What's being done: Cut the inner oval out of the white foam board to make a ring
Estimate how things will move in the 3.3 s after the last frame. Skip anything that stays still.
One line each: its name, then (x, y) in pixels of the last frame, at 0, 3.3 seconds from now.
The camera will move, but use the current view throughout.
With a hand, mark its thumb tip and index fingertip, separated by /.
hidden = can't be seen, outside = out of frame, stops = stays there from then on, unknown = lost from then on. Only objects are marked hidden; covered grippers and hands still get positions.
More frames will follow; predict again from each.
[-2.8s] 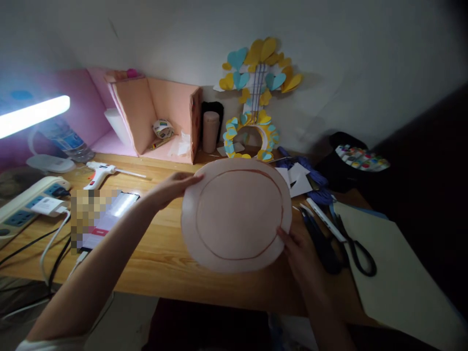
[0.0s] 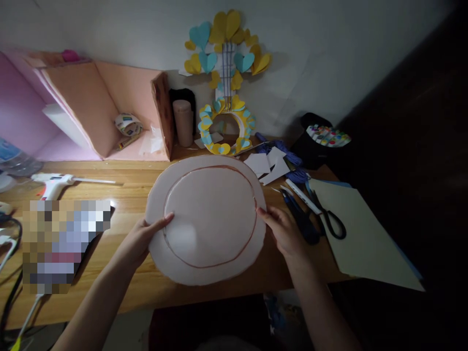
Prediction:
white oval foam board: (206, 220) (171, 183)
black scissors: (327, 214) (244, 216)
left hand: (174, 215)/(177, 212) (176, 228)/(168, 218)
right hand: (258, 209)/(254, 211) (238, 214)/(224, 229)

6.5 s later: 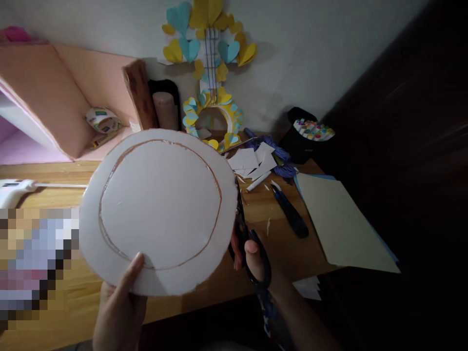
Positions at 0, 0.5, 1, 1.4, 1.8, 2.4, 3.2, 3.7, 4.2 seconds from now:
white oval foam board: (159, 211) (161, 215) (172, 234) (182, 250) (181, 251) (181, 249) (182, 253) (183, 251) (171, 268)
black scissors: (247, 239) (245, 237) (280, 212) (307, 199) (303, 203) stops
blue and black utility knife: (290, 212) (290, 212) (290, 212) (290, 212) (290, 212) (290, 212) (291, 208) (254, 236) (236, 225)
right hand: (252, 248)/(234, 250) (246, 242)/(228, 246) (274, 205)/(278, 214) (307, 198)/(311, 200) (280, 203)/(288, 202) (259, 228)/(261, 223) (290, 220)/(297, 211) (249, 239)/(249, 233) (227, 235)/(232, 224)

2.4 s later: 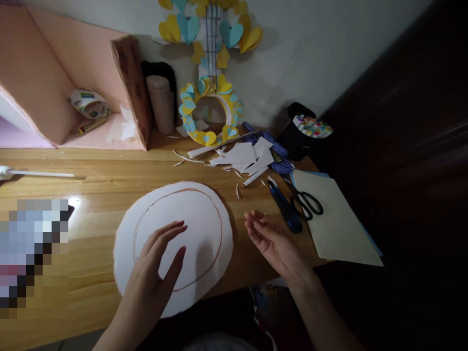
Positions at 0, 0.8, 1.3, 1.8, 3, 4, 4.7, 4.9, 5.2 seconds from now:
white oval foam board: (174, 244) (175, 247) (176, 246) (162, 262) (184, 258) (180, 251) stops
blue and black utility knife: (285, 207) (285, 204) (248, 231) (230, 220) (249, 213) (252, 215) (227, 208) (226, 208) (241, 195)
left hand: (182, 250)/(187, 229) (192, 214)/(189, 190) (187, 226)/(184, 188) (173, 199)/(163, 198) (152, 216)/(143, 199) (186, 222)/(176, 198) (202, 236)/(204, 211) (202, 236)/(204, 211) (193, 251)/(186, 218)
right hand: (255, 223)/(257, 218) (284, 215)/(291, 206) (244, 234)/(244, 227) (222, 230)/(227, 218) (255, 222)/(245, 202) (257, 224)/(246, 204) (235, 214)/(221, 196) (235, 215)/(219, 197) (242, 203)/(238, 194)

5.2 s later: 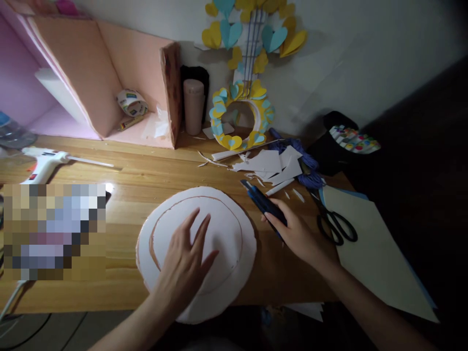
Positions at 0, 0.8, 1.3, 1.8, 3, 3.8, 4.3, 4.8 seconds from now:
white oval foam board: (197, 252) (199, 258) (186, 226) (198, 217) (191, 220) stops
blue and black utility knife: (267, 207) (320, 238) (302, 208) (308, 227) stops
white marker pen: (279, 187) (279, 187) (279, 187) (277, 183) (342, 232) (226, 228) (239, 225) (252, 221)
left hand: (211, 255)/(209, 221) (162, 294)/(183, 287) (128, 268)/(127, 246) (153, 262)/(150, 238) unknown
right hand: (265, 214)/(262, 203) (312, 239)/(320, 231) (295, 205)/(294, 195) (283, 188)/(281, 186) (288, 221)/(287, 219) (200, 237)/(216, 241) (215, 233)/(228, 238) (228, 227)/(240, 233)

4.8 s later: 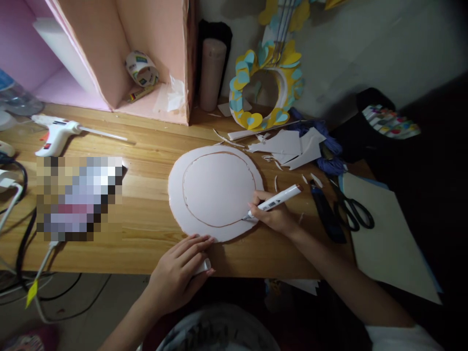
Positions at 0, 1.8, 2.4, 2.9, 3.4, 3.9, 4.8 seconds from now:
blue and black utility knife: (326, 212) (326, 212) (326, 212) (326, 212) (326, 212) (326, 212) (220, 232)
white marker pen: (274, 201) (368, 246) (324, 271) (290, 278) (313, 251) (336, 200) (331, 203)
white marker cap: (204, 265) (180, 264) (237, 256) (247, 279) (262, 237) hidden hidden
left hand: (209, 267)/(213, 256) (190, 262)/(196, 252) (246, 263)/(247, 251) (260, 288)/(244, 272) (244, 266)/(244, 240) (176, 235)/(177, 218) (179, 230)/(172, 202)
right hand: (248, 206)/(260, 212) (295, 241)/(307, 236) (287, 276)/(284, 265) (256, 283)/(248, 272) (289, 243)/(278, 237) (354, 201)/(328, 191) (215, 235)/(203, 214)

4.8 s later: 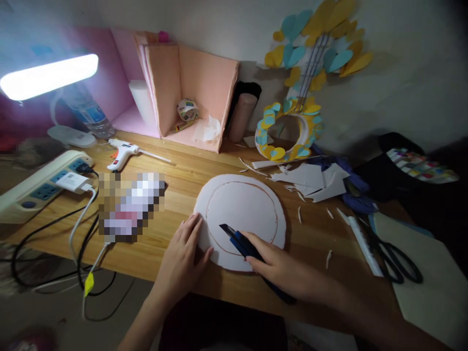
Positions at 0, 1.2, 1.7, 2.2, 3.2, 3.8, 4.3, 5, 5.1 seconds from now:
white oval foam board: (240, 220) (240, 220) (240, 220) (236, 228) (232, 243) (249, 249) stops
blue and black utility knife: (250, 253) (220, 241) (230, 239) (269, 243) (342, 251) (323, 236) (318, 231) (310, 234) (310, 235)
left hand: (208, 246)/(206, 218) (208, 245)/(207, 218) (208, 245)/(207, 220) (206, 270)/(206, 240) (250, 306)/(271, 289) (291, 318)/(272, 265) (275, 247)/(273, 220) stops
right hand: (247, 256)/(234, 234) (237, 248)/(226, 243) (240, 249)/(236, 246) unknown

